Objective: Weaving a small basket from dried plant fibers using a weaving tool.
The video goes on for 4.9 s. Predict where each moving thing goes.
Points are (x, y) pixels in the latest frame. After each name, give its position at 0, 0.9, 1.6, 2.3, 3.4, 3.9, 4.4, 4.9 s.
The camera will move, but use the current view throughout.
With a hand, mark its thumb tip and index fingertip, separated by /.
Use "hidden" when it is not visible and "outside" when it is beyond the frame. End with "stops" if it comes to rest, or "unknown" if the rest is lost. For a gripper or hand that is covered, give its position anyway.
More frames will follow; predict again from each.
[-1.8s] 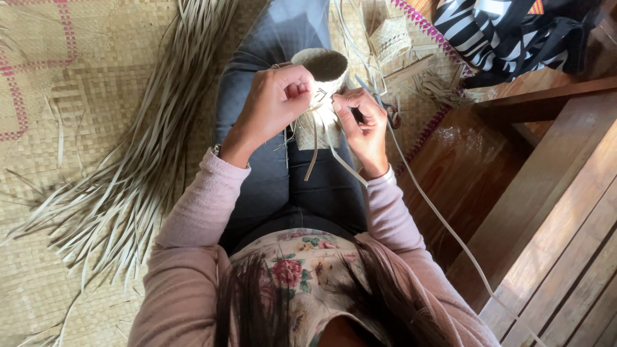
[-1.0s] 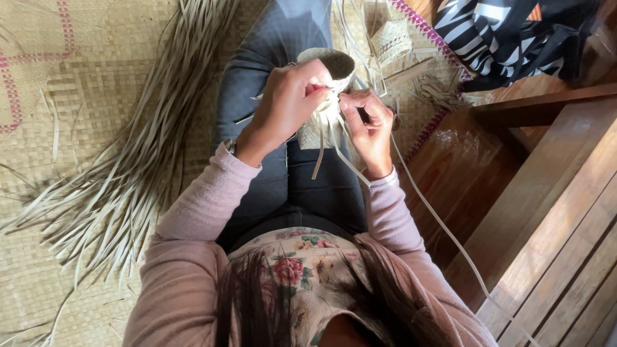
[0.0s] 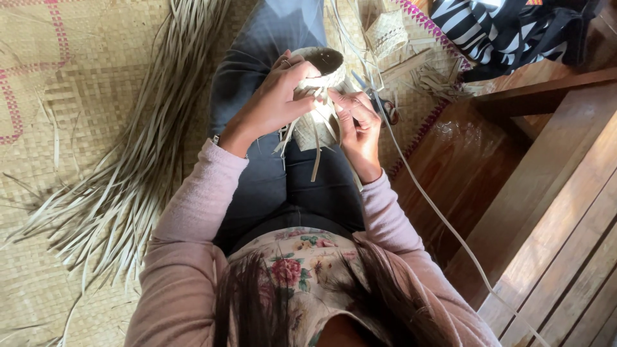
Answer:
thin metal weaving tool: hidden hidden hidden hidden (386, 122) (357, 115) (357, 120) (364, 121)
left hand: (317, 98)/(319, 81) (310, 93)/(320, 80) (310, 87)/(318, 82) (326, 99)/(318, 91) (311, 90)/(318, 81) (322, 106)/(323, 92) (321, 109)/(314, 107) (314, 109)/(310, 102)
right hand: (333, 107)/(327, 94) (334, 109)/(329, 94) (344, 118)/(331, 92) (362, 126)/(351, 102) (402, 115)/(414, 141) (339, 115)/(342, 119) (337, 117)/(343, 125) (343, 118)/(343, 118)

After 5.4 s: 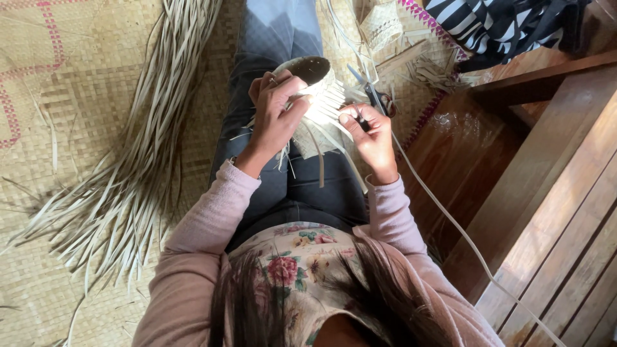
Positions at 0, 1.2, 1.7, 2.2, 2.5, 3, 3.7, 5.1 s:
thin metal weaving tool: (361, 120) (337, 89) (338, 93) (339, 90) (341, 90) (339, 91) (341, 91) (338, 143)
left hand: (312, 100)/(309, 100) (310, 110)/(311, 98) (316, 114)/(316, 106) (318, 107)/(315, 100) (321, 106)/(318, 103) (321, 105)/(317, 103) (317, 105)/(318, 103) (319, 88)/(307, 97)
right hand: (339, 117)/(340, 119) (324, 109)/(327, 94) (333, 111)/(331, 103) (339, 104)/(333, 98) (336, 107)/(332, 96) (334, 106)/(330, 99) (338, 105)/(336, 100) (354, 135)/(329, 103)

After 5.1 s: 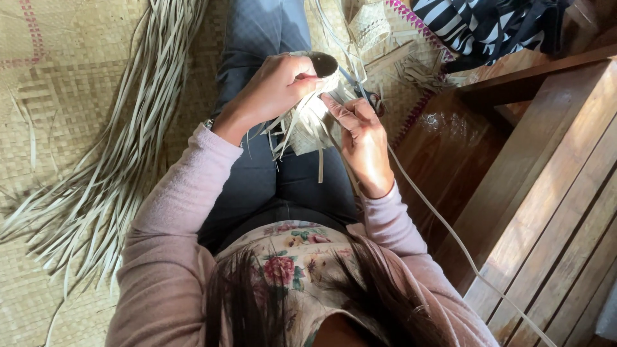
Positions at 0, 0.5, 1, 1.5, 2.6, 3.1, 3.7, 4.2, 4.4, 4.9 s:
left hand: (314, 82)/(301, 91) (315, 87)/(307, 90) (309, 80)/(301, 86) (305, 77)/(304, 81) (297, 83)/(307, 76) (305, 87)/(316, 86) (317, 93)/(322, 97) (300, 79)/(295, 78) (300, 79)/(305, 84) (315, 97)/(306, 102)
right hand: (348, 131)/(324, 97) (337, 120)/(325, 98) (345, 123)/(321, 90) (336, 117)/(318, 89) (325, 101)/(322, 96) (326, 102)/(323, 99) (324, 102)/(323, 98) (326, 97)/(322, 97) (323, 99)/(319, 96) (320, 101)/(313, 98)

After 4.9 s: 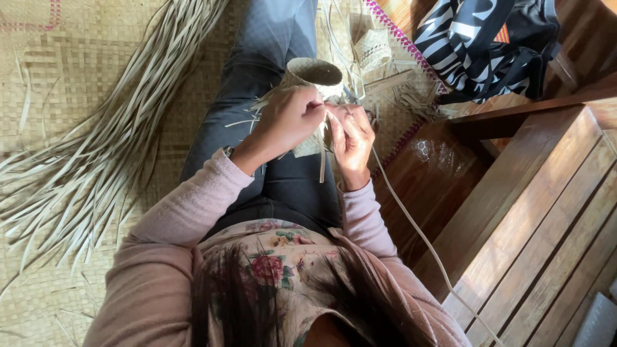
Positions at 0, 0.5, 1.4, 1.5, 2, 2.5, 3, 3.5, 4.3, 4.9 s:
small woven fiber basket: (311, 101) (310, 103) (311, 106) (311, 107) (310, 107) (310, 108) (310, 107) (310, 108) (304, 108) (287, 111)
left hand: (322, 109)/(313, 113) (307, 109)/(308, 104) (313, 105)/(312, 109) (312, 105)/(311, 108) (309, 103)/(306, 106) (315, 104)/(313, 104) (317, 103)/(312, 102) (321, 102)/(311, 104) (302, 103)/(303, 98) (296, 101)/(295, 97)
right hand: (327, 113)/(322, 109) (335, 112)/(328, 108) (326, 111)/(329, 111) (326, 111)/(329, 111) (327, 114)/(333, 112) (327, 110)/(332, 112) (328, 108)/(333, 111) (328, 115)/(333, 111) (325, 120)/(320, 108) (320, 131)/(308, 117)

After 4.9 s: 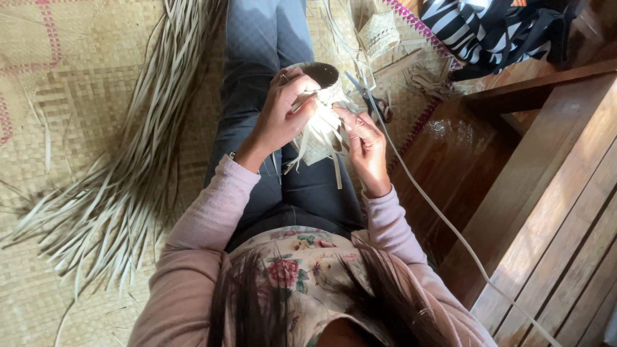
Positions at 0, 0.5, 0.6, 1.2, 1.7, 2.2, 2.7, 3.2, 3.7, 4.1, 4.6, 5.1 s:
thin metal weaving tool: hidden hidden hidden hidden hidden (350, 121) (353, 122) (361, 124) (360, 126) (358, 125) (382, 121) hidden
left hand: (322, 97)/(321, 92) (309, 93)/(317, 82) (309, 95)/(319, 87) (319, 107)/(321, 98) (320, 105)/(315, 105) (324, 120)/(320, 106) (326, 119)/(320, 111) (317, 115)/(317, 113) (318, 115)/(319, 109) (314, 111)/(318, 102) (308, 106)/(318, 88) (314, 102)/(326, 88)
right hand: (348, 123)/(334, 111) (345, 128)/(335, 113) (346, 129)/(335, 114) (350, 128)/(337, 116) (342, 134)/(346, 129) (326, 129)/(336, 120) (335, 123)/(338, 123) (341, 124)/(344, 125) (342, 124)/(344, 128) (342, 124)/(344, 126) (371, 116)/(375, 109) (346, 134)/(331, 110)

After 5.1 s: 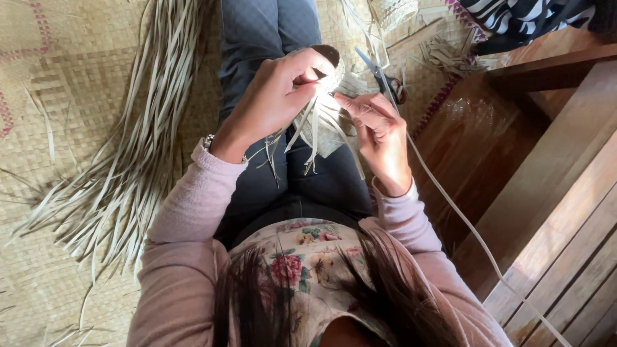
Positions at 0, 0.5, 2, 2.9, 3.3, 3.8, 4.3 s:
left hand: (316, 88)/(329, 72) (317, 87)/(333, 68) (348, 139)/(354, 138) (331, 42)/(326, 46) (329, 91)/(334, 91) (322, 96)/(321, 94) (328, 95)/(313, 95)
right hand: (353, 121)/(336, 96) (347, 116)/(331, 97) (348, 100)/(345, 97) (339, 102)/(341, 97) (342, 100)/(340, 99) (341, 100)/(339, 98) (335, 107)/(336, 101)

